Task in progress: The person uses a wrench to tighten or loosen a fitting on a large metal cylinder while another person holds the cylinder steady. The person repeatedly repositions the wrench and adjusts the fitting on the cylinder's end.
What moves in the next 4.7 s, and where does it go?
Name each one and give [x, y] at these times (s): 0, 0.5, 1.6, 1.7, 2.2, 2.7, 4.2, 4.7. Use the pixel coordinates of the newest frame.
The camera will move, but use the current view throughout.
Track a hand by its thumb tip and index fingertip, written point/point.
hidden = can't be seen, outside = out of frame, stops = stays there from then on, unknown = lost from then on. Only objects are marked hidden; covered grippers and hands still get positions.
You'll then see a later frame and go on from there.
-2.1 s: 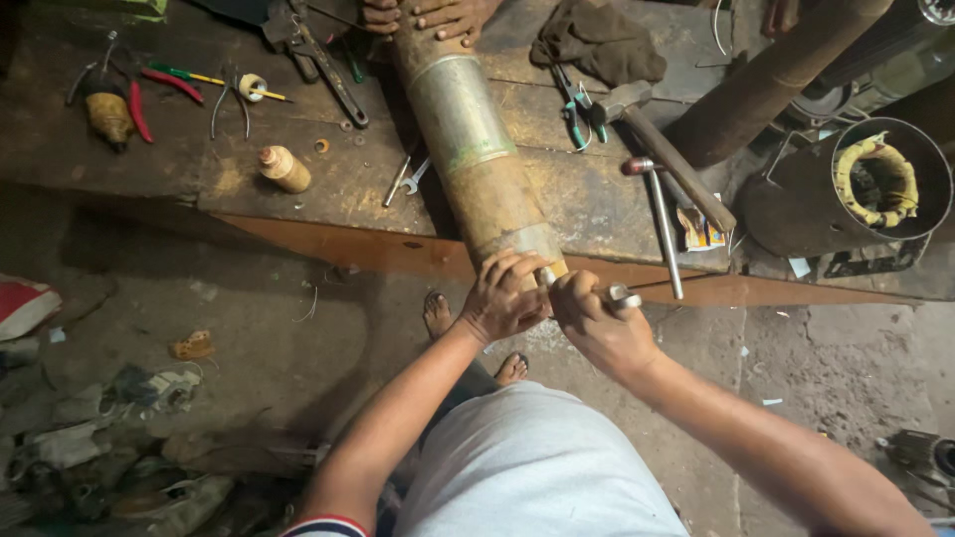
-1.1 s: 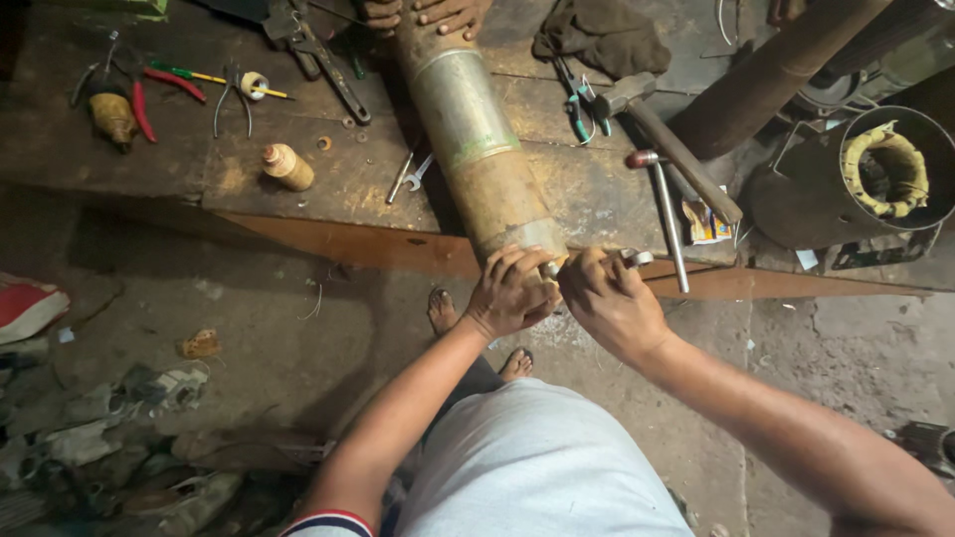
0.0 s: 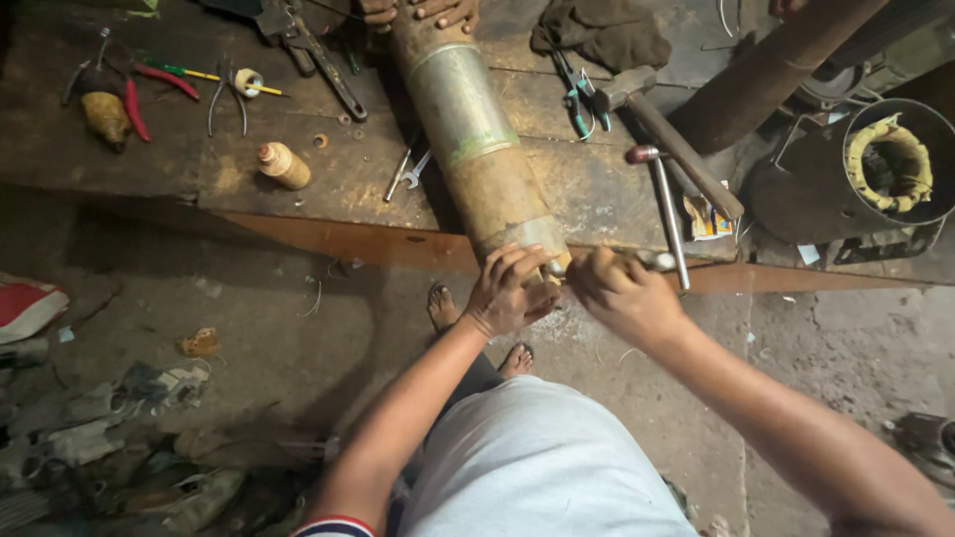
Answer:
silver offset ring wrench: [612, 267] [635, 258] [637, 265] [647, 273] [606, 261] [627, 251] [626, 277] [635, 271]
right hand: [589, 288]/[574, 263] [609, 278]/[611, 265] [607, 278]/[621, 266] [613, 282]/[626, 270] [593, 270]/[581, 258] [604, 267]/[607, 252] [615, 281]/[613, 269] [608, 278]/[624, 271]

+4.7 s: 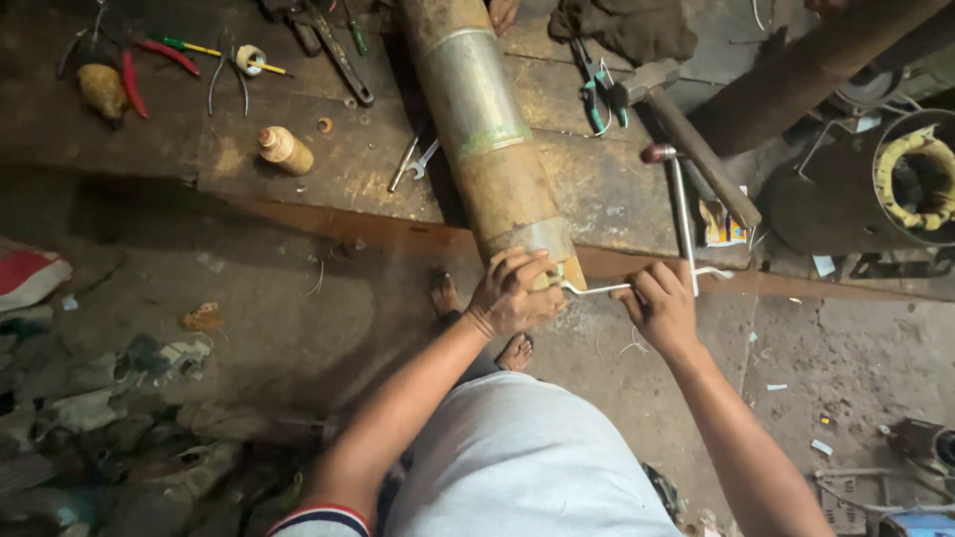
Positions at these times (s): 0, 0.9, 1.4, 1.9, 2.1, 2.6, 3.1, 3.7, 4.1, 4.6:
silver offset ring wrench: [642, 283] [653, 273] [655, 285] [613, 279] [631, 275] [650, 276] [596, 282] [640, 256] [652, 281] [593, 281]
right hand: [614, 290]/[630, 283] [610, 288]/[623, 272] [619, 292]/[637, 282] [611, 280]/[601, 272] [619, 278]/[623, 278] [614, 286]/[633, 273] [606, 283]/[597, 269] [604, 257]/[627, 245] [614, 285]/[629, 268] [586, 291]/[596, 287]

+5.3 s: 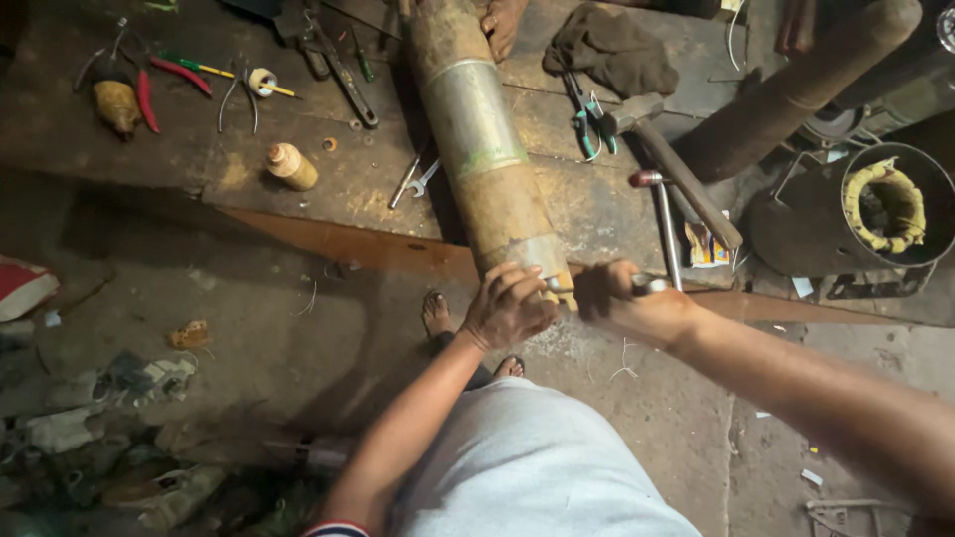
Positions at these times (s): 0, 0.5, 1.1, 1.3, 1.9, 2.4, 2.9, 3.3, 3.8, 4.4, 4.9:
silver offset ring wrench: [609, 288] [641, 269] [639, 289] [603, 281] [633, 279] [633, 271] [634, 289] [627, 379] [581, 381] [540, 378] [538, 379]
large rusty metal cylinder: [480, 145] [484, 139] [477, 145] [480, 144] [481, 143] [481, 143] [478, 146] [498, 159] [475, 160] [484, 148] [484, 143]
left hand: [554, 315]/[551, 309] [556, 310]/[553, 308] [535, 321]/[542, 313] [543, 315]/[539, 309] [542, 310]/[544, 306] [547, 315]/[539, 312] [530, 320]/[533, 316] [519, 343]/[550, 288] [517, 336]/[544, 294] [515, 305]/[552, 282] [516, 299]/[549, 281]
right hand: [610, 271]/[620, 286] [591, 282]/[640, 272] [602, 296]/[630, 283] [604, 293]/[607, 280] [573, 281]/[616, 280] [583, 282]/[634, 267] [596, 298]/[625, 290] [624, 359]/[614, 359] [575, 375]/[567, 378] [540, 373]/[531, 371] [542, 373]/[531, 370]

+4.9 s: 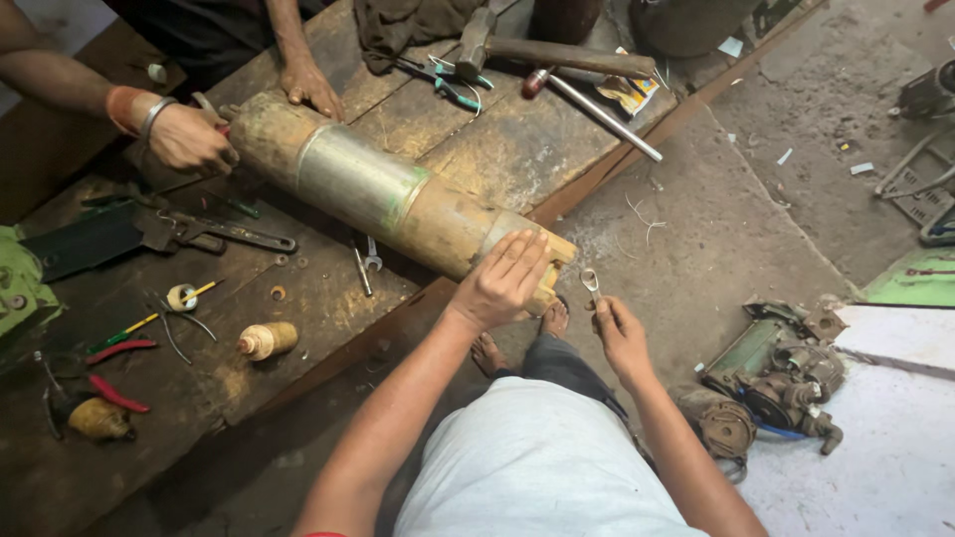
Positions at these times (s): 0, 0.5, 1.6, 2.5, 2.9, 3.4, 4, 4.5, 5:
silver offset ring wrench: [601, 312] [602, 302] [553, 306] [530, 330] [526, 285] [517, 303] [529, 299] [529, 286] [523, 305]
large rusty metal cylinder: [394, 195] [386, 196] [424, 137] [416, 131] [408, 144] [417, 136] [418, 137] [416, 132] [421, 139]
left hand: [532, 280]/[543, 244] [527, 282]/[538, 250] [594, 204]/[578, 181] [589, 203]/[611, 191] [571, 241]/[607, 188] stops
right hand: [600, 305]/[589, 310] [598, 298]/[589, 305] [552, 291]/[539, 303] [555, 288]/[541, 301] [542, 268]/[525, 272] [540, 259]/[531, 272] [549, 278]/[531, 291] [530, 259]/[529, 259] [548, 283]/[526, 288]

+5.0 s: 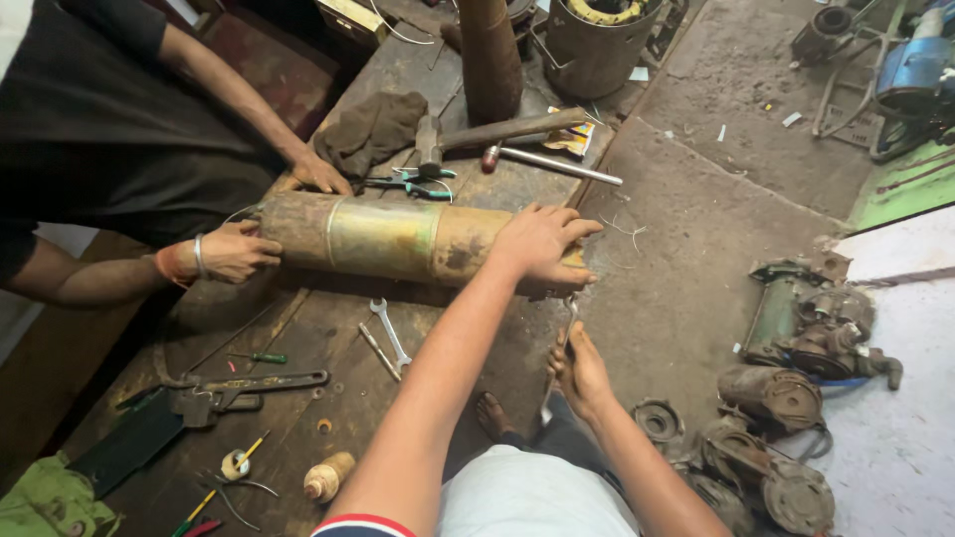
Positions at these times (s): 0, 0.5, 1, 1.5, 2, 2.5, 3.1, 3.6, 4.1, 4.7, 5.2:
silver offset ring wrench: [566, 355] [552, 373] [567, 356] [568, 323] [562, 360] [580, 357] [567, 332] [556, 322] [568, 381] [552, 332] [576, 383]
right hand: [579, 325]/[561, 338] [560, 316]/[553, 321] [574, 319]/[567, 329] [567, 309]/[558, 314] [578, 302]/[565, 321] [587, 327]/[573, 347] [577, 318]/[563, 323] [558, 309]/[549, 323] [583, 331]/[571, 346] [556, 314]/[544, 329] [590, 334]/[575, 346]

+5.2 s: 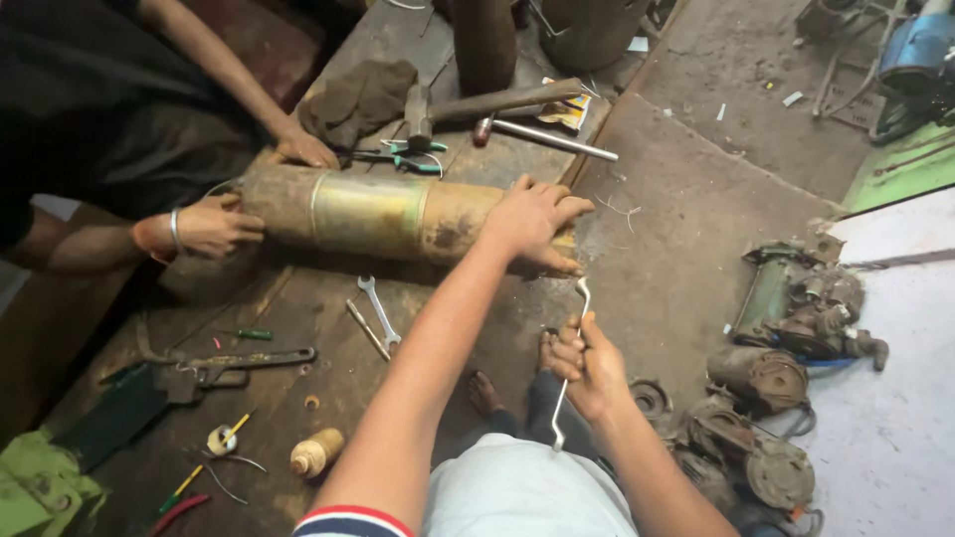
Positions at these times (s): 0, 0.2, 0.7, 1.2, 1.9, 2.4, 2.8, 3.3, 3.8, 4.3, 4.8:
silver offset ring wrench: [570, 362] [564, 337] [548, 317] [569, 347] [548, 308] [572, 360] [561, 306] [543, 325] [575, 375] [544, 319] [542, 326]
right hand: [585, 313]/[569, 325] [570, 301]/[558, 316] [556, 293]/[543, 291] [574, 310]/[559, 327] [546, 290]/[540, 301] [589, 304]/[578, 315] [565, 289]/[556, 305] [547, 307]/[534, 320] [584, 325]/[567, 336] [550, 303]/[535, 309] [540, 314]/[533, 320]

